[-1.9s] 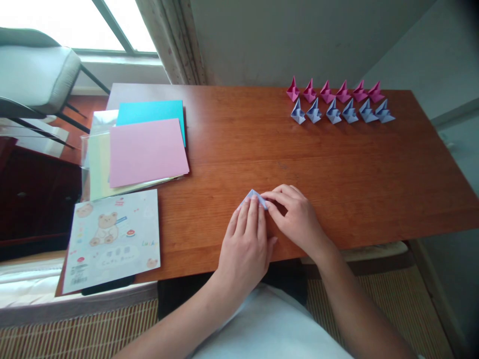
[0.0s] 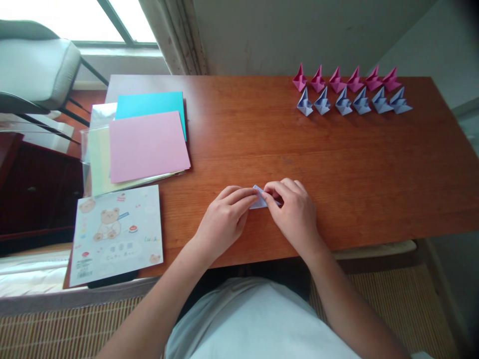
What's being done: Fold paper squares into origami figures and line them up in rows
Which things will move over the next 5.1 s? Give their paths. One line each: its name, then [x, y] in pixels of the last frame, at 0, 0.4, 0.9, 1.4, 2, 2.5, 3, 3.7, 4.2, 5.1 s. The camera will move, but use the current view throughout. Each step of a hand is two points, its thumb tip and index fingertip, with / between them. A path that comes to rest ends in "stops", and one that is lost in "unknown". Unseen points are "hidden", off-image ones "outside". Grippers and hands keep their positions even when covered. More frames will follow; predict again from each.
left hand: [248, 204]/[263, 200] [249, 204]/[262, 200] [248, 204]/[262, 201] [264, 232]/[267, 208] [288, 245]/[268, 207] [289, 247]/[268, 207] [290, 246]/[269, 207] [245, 211]/[259, 197] [247, 216]/[258, 201] [266, 232]/[264, 208]
right hand: [262, 193]/[265, 196] [263, 193]/[266, 196] [263, 192]/[265, 196] [265, 192]/[266, 195] [267, 192]/[267, 195] [267, 192]/[267, 195] [266, 192]/[267, 195] [263, 192]/[267, 196] [263, 192]/[268, 196] [275, 204]/[266, 195]

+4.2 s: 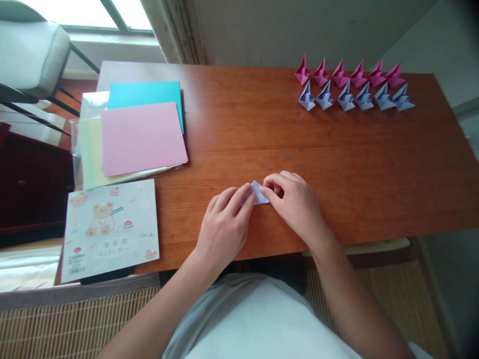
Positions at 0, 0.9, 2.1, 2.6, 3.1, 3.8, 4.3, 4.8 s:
lavender folded origami paper: [257, 193] [256, 191] [255, 193] [254, 193] [262, 192] [263, 191] [266, 182] [255, 186]
left hand: [245, 212]/[257, 197] [265, 229]/[263, 204] [257, 230]/[255, 205] [249, 223]/[249, 198] [259, 214]/[259, 194] [253, 200]/[261, 192] [252, 193]/[256, 194] [250, 198]/[263, 187]
right hand: [262, 189]/[267, 192] [273, 201]/[264, 191] [266, 196]/[258, 184] [267, 196]/[260, 183] [280, 197]/[273, 187] [278, 199]/[272, 192] [270, 199]/[270, 183] [262, 208]/[257, 188]

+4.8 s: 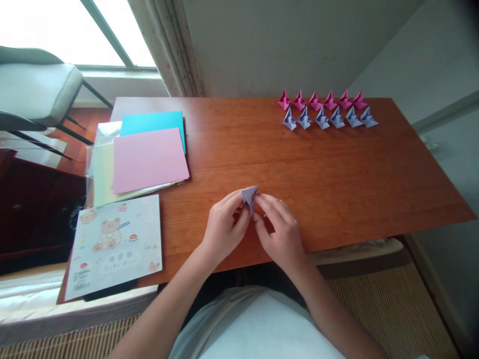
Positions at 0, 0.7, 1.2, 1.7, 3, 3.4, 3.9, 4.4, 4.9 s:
lavender folded origami paper: [250, 196] [249, 204] [256, 201] [260, 201] [257, 216] [257, 217] [258, 218] [256, 208] [258, 199]
left hand: [246, 207]/[258, 197] [242, 214]/[252, 192] [255, 212]/[255, 188] [255, 208]/[257, 189] [249, 199]/[260, 199] [251, 201]/[259, 202] [255, 206]/[256, 205] [260, 210]/[256, 213] [264, 217]/[252, 207]
right hand: [258, 216]/[252, 197] [260, 215]/[252, 197] [257, 203]/[254, 195] [262, 203]/[255, 194] [259, 208]/[253, 200] [271, 209]/[260, 205] [257, 214]/[257, 212] [263, 206]/[260, 207] [268, 196]/[263, 197]

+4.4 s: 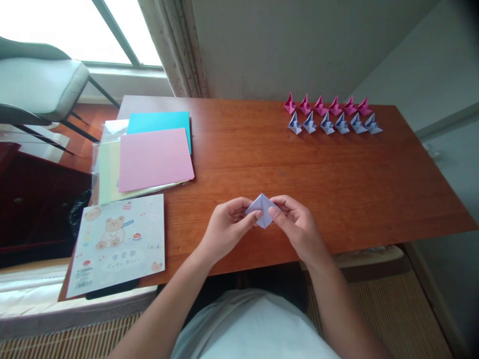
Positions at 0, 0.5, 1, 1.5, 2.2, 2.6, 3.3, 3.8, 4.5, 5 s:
lavender folded origami paper: [261, 210] [263, 202] [265, 200] [268, 200] [269, 204] [269, 204] [264, 205] [257, 199] [260, 204] [259, 207]
left hand: [265, 213]/[261, 216] [269, 220]/[257, 209] [271, 221]/[260, 195] [266, 216]/[264, 209] [268, 218]/[266, 215] [266, 217]/[265, 216] [265, 216]/[261, 219] [264, 212]/[260, 216] [268, 217]/[264, 218] [267, 216]/[260, 221]
right hand: [268, 209]/[265, 210] [274, 199]/[268, 200] [275, 200]/[270, 199] [275, 204]/[278, 181] [273, 199]/[270, 194] [274, 200]/[271, 195] [267, 205]/[274, 181] [269, 200]/[263, 203] [264, 193]/[261, 195] [263, 193]/[259, 201]

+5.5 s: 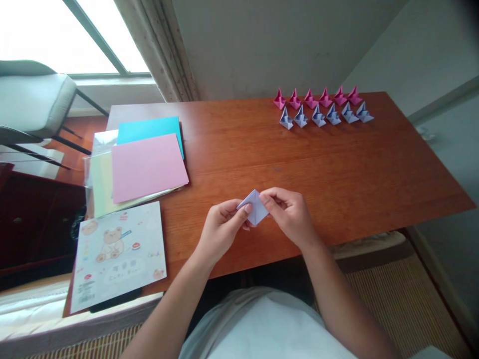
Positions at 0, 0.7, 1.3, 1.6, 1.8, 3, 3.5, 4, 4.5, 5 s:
lavender folded origami paper: [254, 207] [257, 212] [260, 224] [256, 214] [258, 216] [256, 212] [258, 206] [257, 205] [256, 208] [256, 210]
left hand: [255, 206]/[255, 219] [257, 207]/[260, 212] [263, 216]/[261, 220] [263, 220]/[258, 224] [265, 221]/[259, 224] [255, 206]/[257, 212] [257, 208]/[257, 208] [247, 207]/[248, 200] [253, 220]/[259, 212] [252, 224]/[256, 220]
right hand: [260, 197]/[257, 206] [261, 205]/[260, 212] [257, 204]/[261, 213] [260, 199]/[263, 207] [257, 200]/[262, 207] [260, 204]/[261, 214] [263, 203]/[261, 203] [264, 202]/[260, 205] [265, 208]/[257, 206] [265, 218]/[260, 217]

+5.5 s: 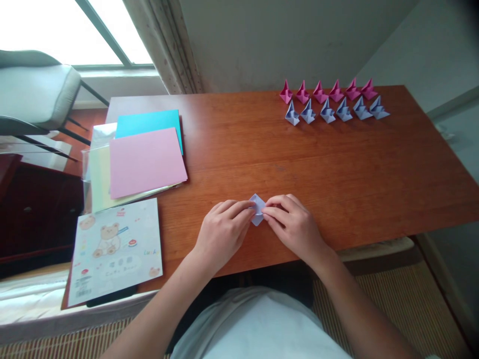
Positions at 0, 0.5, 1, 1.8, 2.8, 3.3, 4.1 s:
left hand: [251, 217]/[256, 214] [250, 210]/[253, 206] [246, 211]/[248, 211] [250, 210]/[253, 207] [240, 207]/[247, 207] [241, 213]/[241, 217] [248, 205]/[247, 206]
right hand: [266, 215]/[261, 215] [263, 207]/[264, 211] [262, 206]/[265, 211] [260, 205]/[264, 212] stops

